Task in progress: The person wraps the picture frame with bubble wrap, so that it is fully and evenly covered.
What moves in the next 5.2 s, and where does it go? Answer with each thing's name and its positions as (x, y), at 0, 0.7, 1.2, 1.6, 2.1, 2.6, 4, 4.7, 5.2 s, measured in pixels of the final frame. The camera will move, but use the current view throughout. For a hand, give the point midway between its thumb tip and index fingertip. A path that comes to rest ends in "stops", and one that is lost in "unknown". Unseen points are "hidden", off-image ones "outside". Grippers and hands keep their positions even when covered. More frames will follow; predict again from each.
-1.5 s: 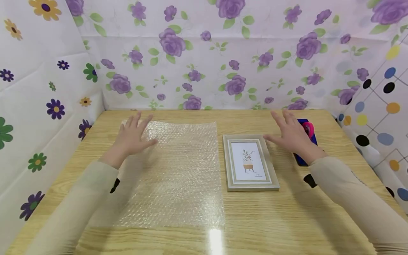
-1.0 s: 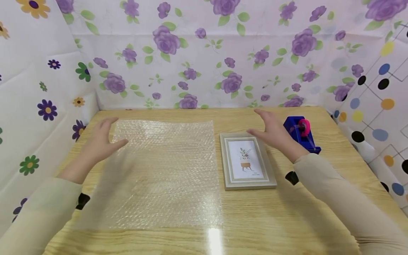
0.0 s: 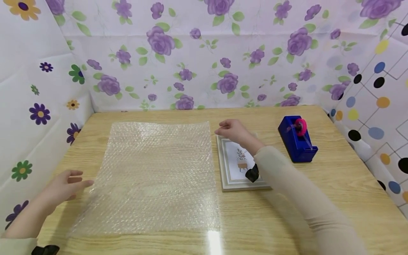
left hand: (88, 174) (91, 195) (91, 200) (92, 195) (93, 185) (93, 170) (109, 152) (98, 152) (83, 161)
right hand: (215, 128) (206, 134) (205, 133) (204, 132) (206, 136) (211, 143) (223, 164) (228, 162) (242, 155)

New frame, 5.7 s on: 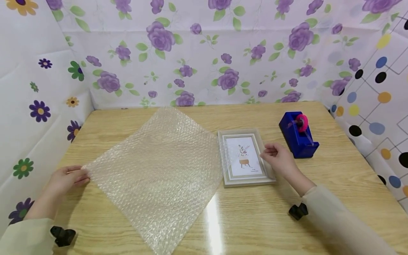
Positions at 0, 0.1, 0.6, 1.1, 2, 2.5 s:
right hand: (259, 150) (260, 152) (262, 161) (262, 160) (269, 154) (267, 161)

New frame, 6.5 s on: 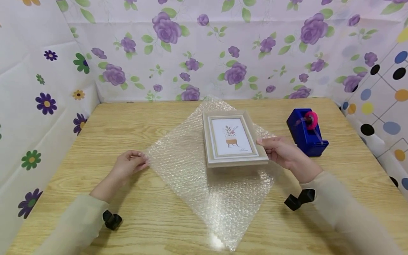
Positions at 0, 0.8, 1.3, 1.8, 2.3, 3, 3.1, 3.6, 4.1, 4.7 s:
beige picture frame with plant print: (232, 137) (224, 145) (222, 147) stops
left hand: (145, 156) (147, 157) (147, 158) (148, 159) (153, 162) stops
right hand: (253, 142) (243, 150) (239, 152) (239, 152) (239, 153) (270, 148) (276, 148) (285, 150) (278, 153) (271, 142)

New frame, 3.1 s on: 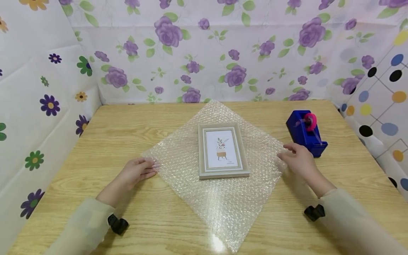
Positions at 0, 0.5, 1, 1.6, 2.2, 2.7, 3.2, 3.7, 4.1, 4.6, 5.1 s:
clear bubble wrap sheet: (221, 166) (221, 166) (221, 166) (219, 166) (215, 165) stops
left hand: (154, 161) (155, 162) (154, 162) (153, 162) (154, 163) (154, 162) (154, 163) (155, 160) (161, 159) (161, 154) (164, 155)
right hand: (275, 149) (285, 151) (278, 153) (271, 143) (246, 140) (229, 147) (223, 156) (226, 162) (229, 164) (231, 165) (234, 168)

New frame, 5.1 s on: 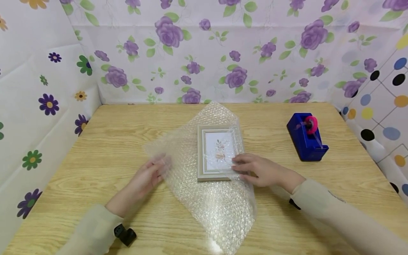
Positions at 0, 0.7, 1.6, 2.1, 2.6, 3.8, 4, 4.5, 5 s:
clear bubble wrap sheet: (212, 168) (214, 169) (218, 168) (219, 169) (219, 169) (220, 169) stops
left hand: (163, 156) (175, 143) (197, 137) (210, 140) (214, 147) (205, 159) (203, 162) (200, 166) (202, 171)
right hand: (234, 171) (233, 173) (231, 172) (231, 172) (233, 173) (239, 173) (241, 172) (241, 172) (242, 177)

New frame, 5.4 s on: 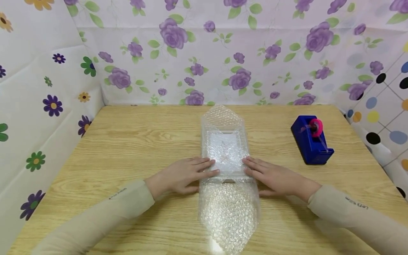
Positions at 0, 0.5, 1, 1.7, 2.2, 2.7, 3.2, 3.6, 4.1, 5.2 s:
clear bubble wrap sheet: (226, 171) (227, 171) (227, 167) (227, 164) (225, 151) stops
left hand: (208, 179) (209, 180) (210, 179) (207, 174) (205, 174) (207, 176) (209, 166) (206, 156) (211, 166) (220, 170)
right hand: (245, 180) (245, 179) (245, 175) (244, 176) (248, 173) (244, 168) (245, 167) (247, 165) (244, 160) (240, 159)

